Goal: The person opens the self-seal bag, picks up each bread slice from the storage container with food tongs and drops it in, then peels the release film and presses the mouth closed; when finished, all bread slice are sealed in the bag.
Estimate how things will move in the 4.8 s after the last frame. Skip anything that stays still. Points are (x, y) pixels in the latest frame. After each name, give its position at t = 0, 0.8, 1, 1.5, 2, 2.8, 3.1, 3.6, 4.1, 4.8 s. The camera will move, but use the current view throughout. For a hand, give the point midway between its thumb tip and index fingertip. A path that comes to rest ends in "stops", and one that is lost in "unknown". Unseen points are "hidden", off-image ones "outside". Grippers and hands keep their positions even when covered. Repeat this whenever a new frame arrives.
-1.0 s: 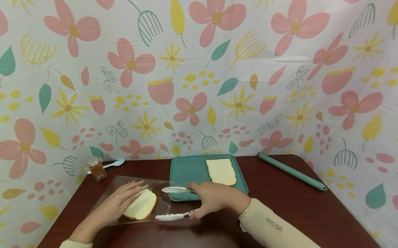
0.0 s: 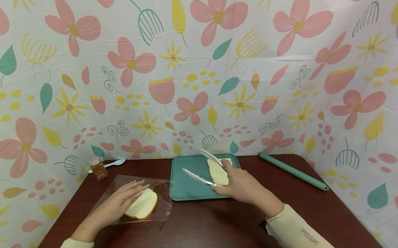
white-tipped metal food tongs: (225, 180) (233, 181) (234, 184) (233, 186) (234, 184) stops
right hand: (222, 175) (238, 179) (239, 183) (240, 183) (240, 184) (240, 184) (239, 184) (240, 184) stops

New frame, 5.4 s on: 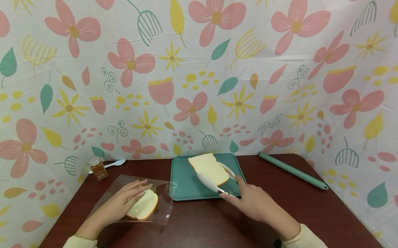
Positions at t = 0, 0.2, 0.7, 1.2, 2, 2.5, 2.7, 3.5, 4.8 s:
white-tipped metal food tongs: (233, 192) (232, 193) (225, 207) (223, 214) (219, 217) (210, 217) (205, 213) (202, 202) (193, 200)
white bread slice: (209, 170) (205, 173) (195, 186) (189, 197) (182, 206) (174, 208) (169, 206) (166, 201) (158, 200)
right hand: (235, 186) (232, 188) (226, 200) (222, 209) (215, 215) (207, 214) (204, 211) (201, 201) (191, 199)

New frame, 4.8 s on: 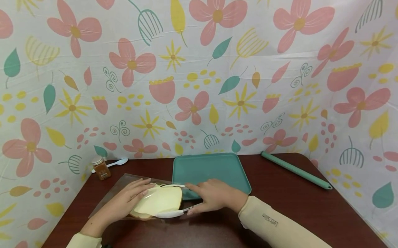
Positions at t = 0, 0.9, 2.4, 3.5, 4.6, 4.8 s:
white-tipped metal food tongs: (195, 200) (189, 198) (176, 202) (170, 202) stops
white bread slice: (160, 200) (157, 198) (147, 201) stops
right hand: (193, 198) (188, 197) (176, 203) (171, 204) stops

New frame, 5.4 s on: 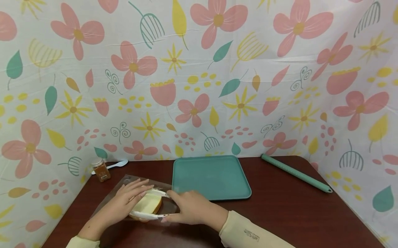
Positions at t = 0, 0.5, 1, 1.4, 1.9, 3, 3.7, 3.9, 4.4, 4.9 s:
white-tipped metal food tongs: (173, 207) (181, 205) (191, 208) (196, 209) (207, 210) (259, 187) (280, 186) (284, 188) (285, 190) (286, 192)
right hand: (170, 207) (179, 206) (189, 208) (193, 209) (204, 208) (257, 181) (280, 179) (285, 181) (287, 186) (287, 188)

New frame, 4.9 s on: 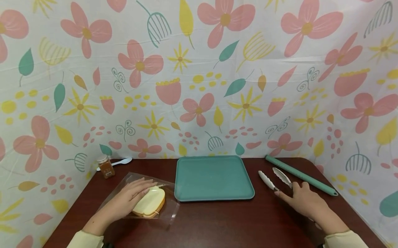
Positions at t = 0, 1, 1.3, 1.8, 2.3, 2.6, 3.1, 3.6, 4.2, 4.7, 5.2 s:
left hand: (160, 187) (160, 188) (160, 187) (161, 188) (162, 194) (164, 192) (175, 171) (185, 181) (185, 185) stops
right hand: (291, 190) (291, 196) (290, 196) (287, 192) (258, 186) (243, 184) (218, 176) (195, 182) (191, 187) (189, 188) (187, 188)

